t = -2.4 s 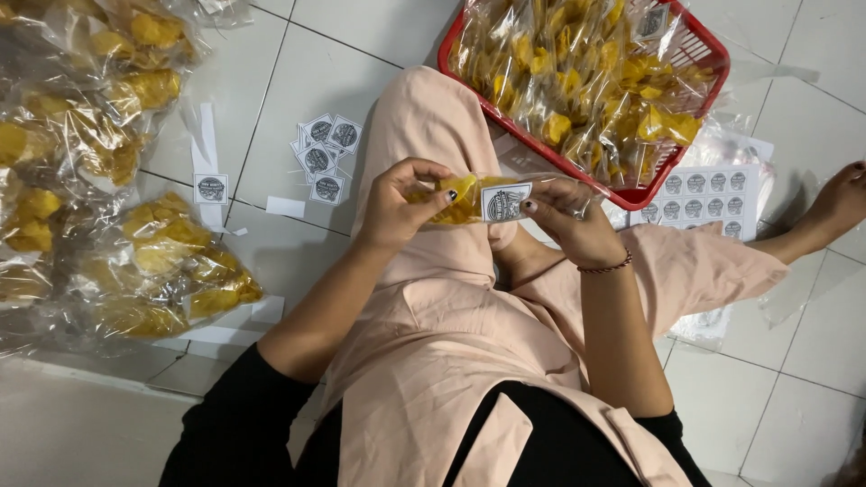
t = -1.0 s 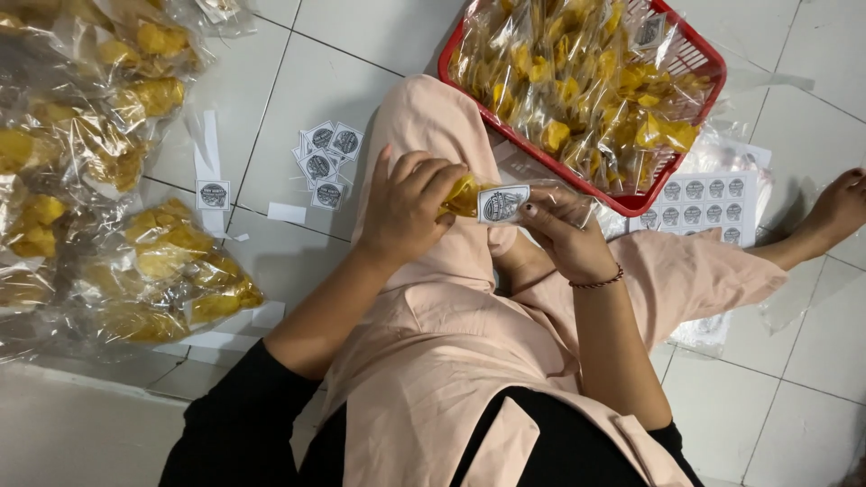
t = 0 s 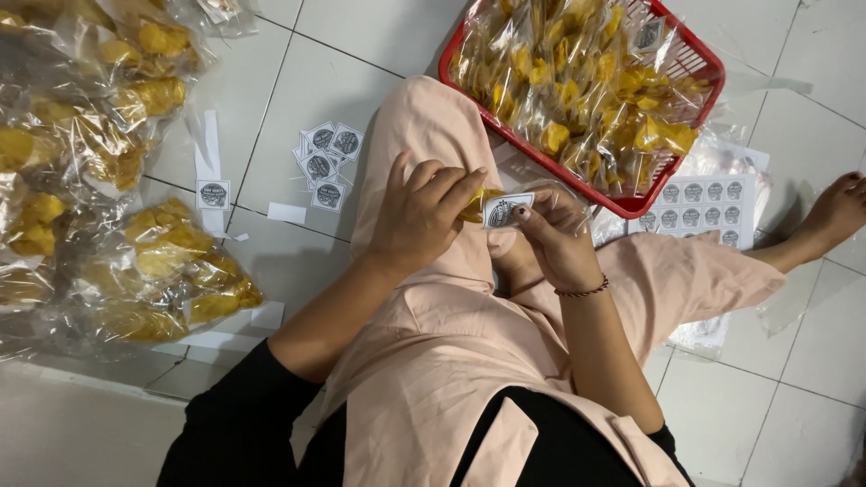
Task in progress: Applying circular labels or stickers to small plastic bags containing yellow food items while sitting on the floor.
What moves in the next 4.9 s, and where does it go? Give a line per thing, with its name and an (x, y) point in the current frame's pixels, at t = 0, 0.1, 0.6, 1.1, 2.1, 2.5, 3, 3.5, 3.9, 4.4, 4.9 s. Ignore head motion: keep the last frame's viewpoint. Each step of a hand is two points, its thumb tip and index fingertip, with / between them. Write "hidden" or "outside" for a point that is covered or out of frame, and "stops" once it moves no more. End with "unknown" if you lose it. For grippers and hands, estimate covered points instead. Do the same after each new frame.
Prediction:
small clear bag of yellow chips: (498, 207) (497, 209) (493, 213) (495, 214) (484, 193) (487, 195) (487, 189) (468, 161) (514, 252) (514, 242) (506, 239)
white label with round logo: (507, 211) (501, 214) (495, 216) (496, 217) (501, 197) (492, 196) (487, 191) (432, 152) (497, 240) hidden hidden
left hand: (455, 210)/(483, 171) (457, 211)/(485, 172) (461, 204)/(485, 164) (462, 205)/(492, 173) (453, 194)/(452, 164) (462, 199)/(464, 171) (445, 175)/(449, 149) (400, 142)/(409, 131) (489, 220)/(507, 215) (503, 252)/(508, 193) (493, 228)/(512, 220)
right hand: (524, 209)/(525, 195) (523, 209)/(521, 196) (524, 230)/(527, 210) (520, 220)/(517, 205) (522, 217)/(539, 192) (528, 210)/(531, 195) (515, 204)/(525, 190) (699, 214)/(694, 204) (566, 282)/(564, 237) (529, 248)/(540, 240) (532, 224)/(535, 212)

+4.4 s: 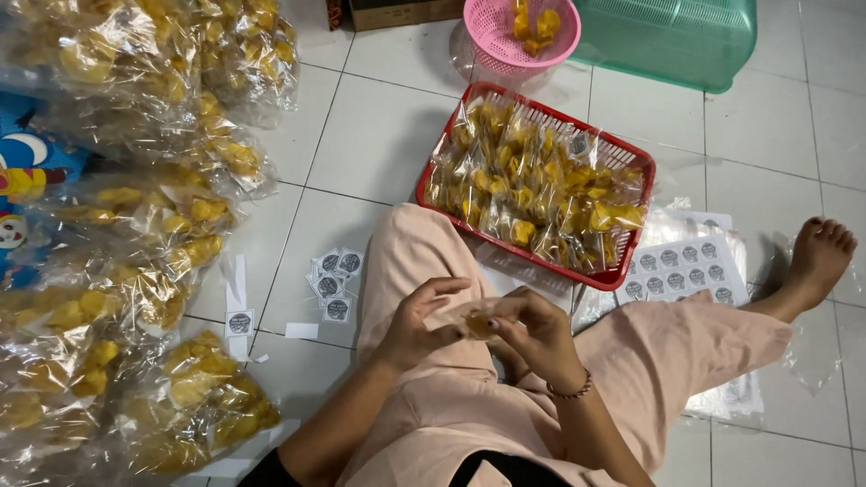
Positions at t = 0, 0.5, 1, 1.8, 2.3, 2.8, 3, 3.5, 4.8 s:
small clear bag of yellow chips: (474, 322) (470, 321) (461, 297) (499, 245) (576, 162) hidden hidden hidden hidden
white label with round logo: hidden hidden hidden (500, 243) (568, 162) hidden hidden hidden hidden
left hand: (462, 331)/(465, 283) (455, 313)/(468, 303) (441, 299)/(455, 304) (459, 282)/(464, 275) (415, 196)/(400, 166) (413, 198)/(408, 173) (414, 199)/(408, 172) (414, 197)/(409, 172) (505, 279)/(490, 217)
right hand: (486, 324)/(494, 317) (493, 305)/(493, 295) (486, 304)/(475, 297) (540, 244)/(534, 247) (590, 158)/(586, 159) (556, 184)/(554, 184) (538, 186)/(538, 195) (624, 148)/(634, 138) (544, 234)/(536, 230)

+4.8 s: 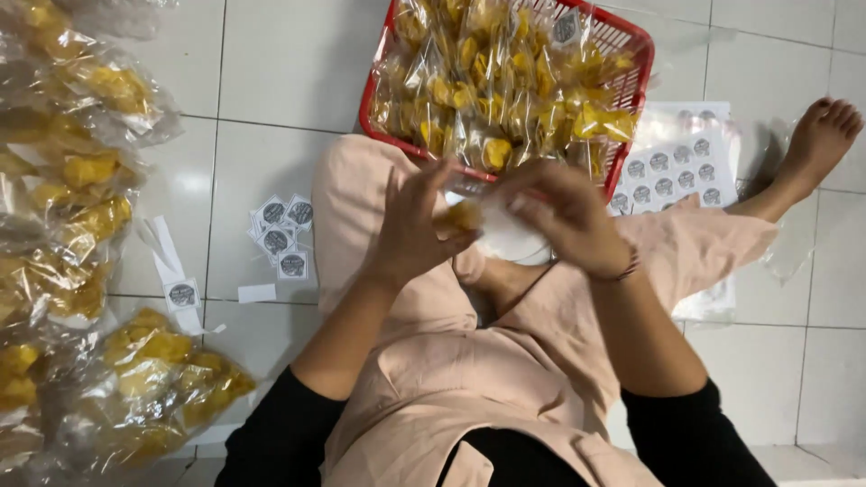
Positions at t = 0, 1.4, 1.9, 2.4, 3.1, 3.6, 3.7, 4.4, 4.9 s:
small clear bag of yellow chips: (476, 214) (392, 271) (432, 266) (414, 261) (441, 295) (407, 284) (404, 288) (403, 263) (372, 243)
white label with round logo: hidden hidden hidden hidden (323, 205) (401, 323) (408, 336) (416, 263) (505, 191)
left hand: (476, 235)/(450, 164) (393, 297)/(385, 252) (324, 263)/(313, 239) (270, 237)/(262, 217) (315, 221)/(304, 201) (414, 336)/(407, 323) (412, 346)/(403, 335) (418, 280)/(394, 213) (358, 255)/(333, 195)
right hand: (518, 193)/(507, 185) (459, 269)/(453, 261) (511, 260)/(492, 224) (488, 262)/(460, 232) (493, 255)/(501, 261) (447, 327)/(427, 290) (435, 336)/(422, 299) (455, 257)/(454, 248) (520, 214)/(527, 210)

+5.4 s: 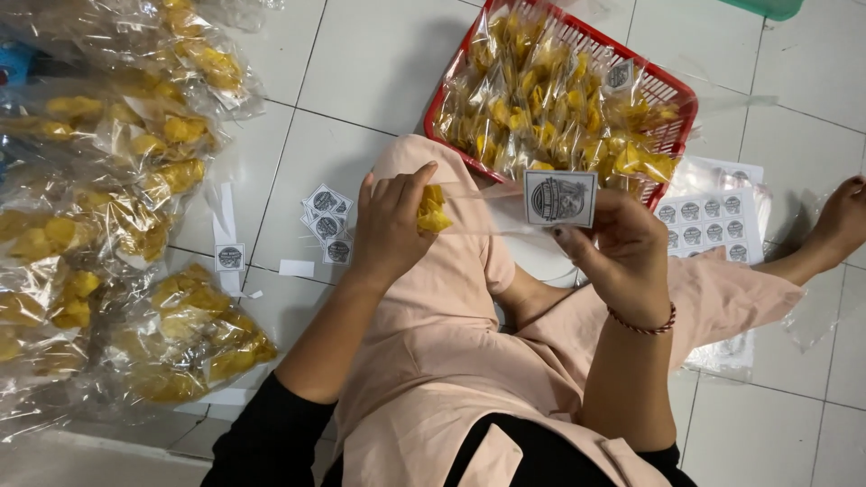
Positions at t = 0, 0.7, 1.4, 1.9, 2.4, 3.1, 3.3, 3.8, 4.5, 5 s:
small clear bag of yellow chips: (463, 208) (458, 213) (456, 207) (474, 205) (473, 206) (472, 209) (471, 211) (472, 206) (475, 209) (480, 209)
white label with round logo: (559, 199) (533, 216) (515, 213) (522, 206) (519, 216) (524, 215) (516, 220) (507, 209) stops
left hand: (430, 223)/(434, 166) (423, 227)/(429, 168) (424, 225)/(430, 161) (437, 231)/(445, 166) (442, 221)/(434, 162) (453, 217)/(438, 176) (459, 223)/(436, 179) (464, 221)/(441, 181) (469, 222)/(448, 183) (437, 202)/(450, 174)
right hand: (545, 235)/(557, 214) (549, 235)/(547, 235) (567, 232)/(544, 216) (559, 219)/(548, 199) (537, 216)/(537, 204) (547, 216)/(548, 202) (545, 218)/(542, 208) (535, 215)/(535, 205) (529, 217)/(534, 209) (535, 215)/(546, 202)

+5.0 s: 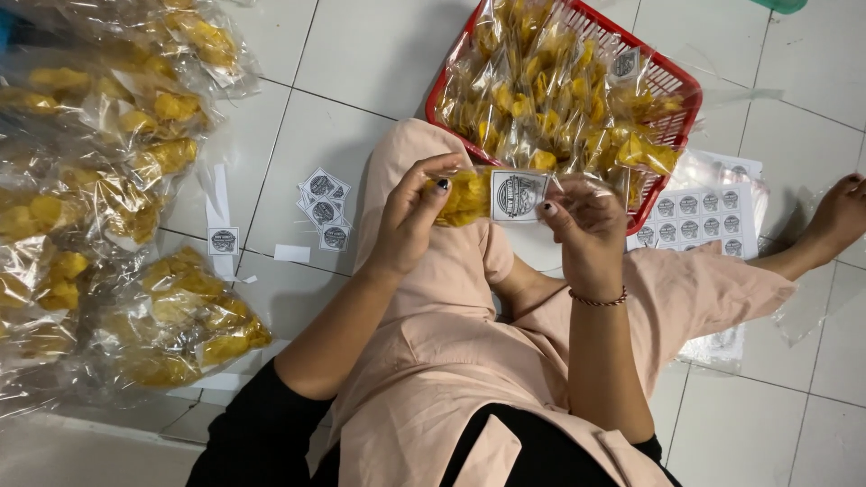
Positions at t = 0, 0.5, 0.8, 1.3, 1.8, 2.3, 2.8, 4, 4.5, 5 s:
small clear bag of yellow chips: (490, 196) (487, 196) (487, 200) (485, 204) (475, 206) (476, 252) (479, 273) (531, 272) (564, 215) (678, 124)
white label with round logo: (518, 196) (514, 194) (507, 200) (504, 205) (471, 205) (476, 248) (485, 262) hidden hidden (697, 128)
left hand: (447, 186)/(461, 158) (451, 190)/(465, 161) (441, 181)/(461, 159) (446, 180)/(464, 159) (428, 177)/(444, 168) (465, 204)/(472, 217) (461, 201)/(464, 218) (504, 243)/(513, 241) (552, 234)/(570, 238) (528, 148)/(542, 109)
right hand: (544, 203)/(557, 191) (541, 202)/(565, 185) (541, 200)/(563, 188) (546, 204)/(561, 195) (672, 221)/(670, 191) (545, 281)/(539, 275) (546, 288)/(534, 289) (555, 254)/(547, 252) (601, 218)/(558, 228) (720, 139)/(705, 146)

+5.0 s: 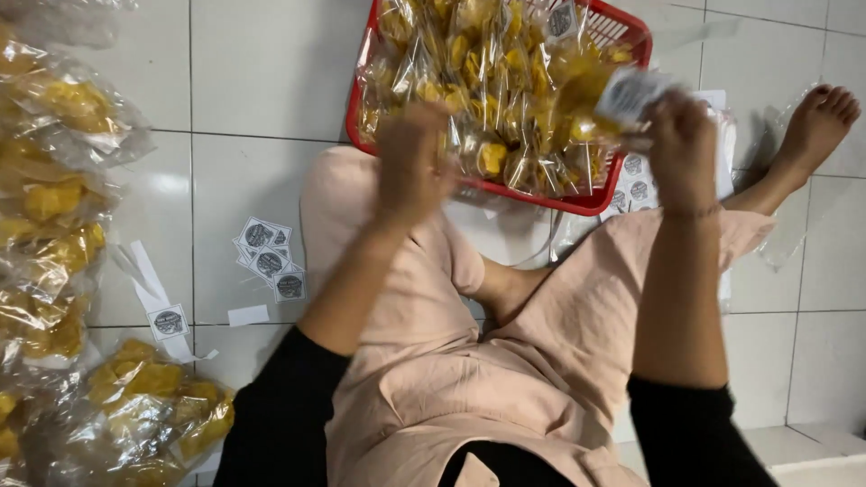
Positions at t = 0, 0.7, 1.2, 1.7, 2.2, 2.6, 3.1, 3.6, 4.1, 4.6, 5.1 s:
small clear bag of yellow chips: (595, 130) (595, 130) (595, 130) (620, 121) (657, 123) (466, 227) (419, 295) (413, 299) (422, 309) (445, 312) (450, 309)
left hand: (450, 157)/(452, 116) (358, 131)/(342, 100) (360, 128)/(345, 95) (367, 124)/(347, 96) (385, 176)/(366, 135) (459, 256)/(424, 185) (419, 308)/(394, 238) (408, 307)/(382, 257) (437, 331)/(412, 264) (267, 242)/(237, 227) (253, 247)/(249, 232)
right hand: (656, 105)/(642, 115) (552, 86)/(558, 80) (600, 82)/(590, 70) (666, 115)/(665, 140) (692, 124)/(699, 127) (497, 231)/(498, 221) (528, 237)/(538, 234) (602, 232)/(596, 234) (423, 326)/(423, 296) (448, 320)/(453, 288) (451, 320)/(455, 284)

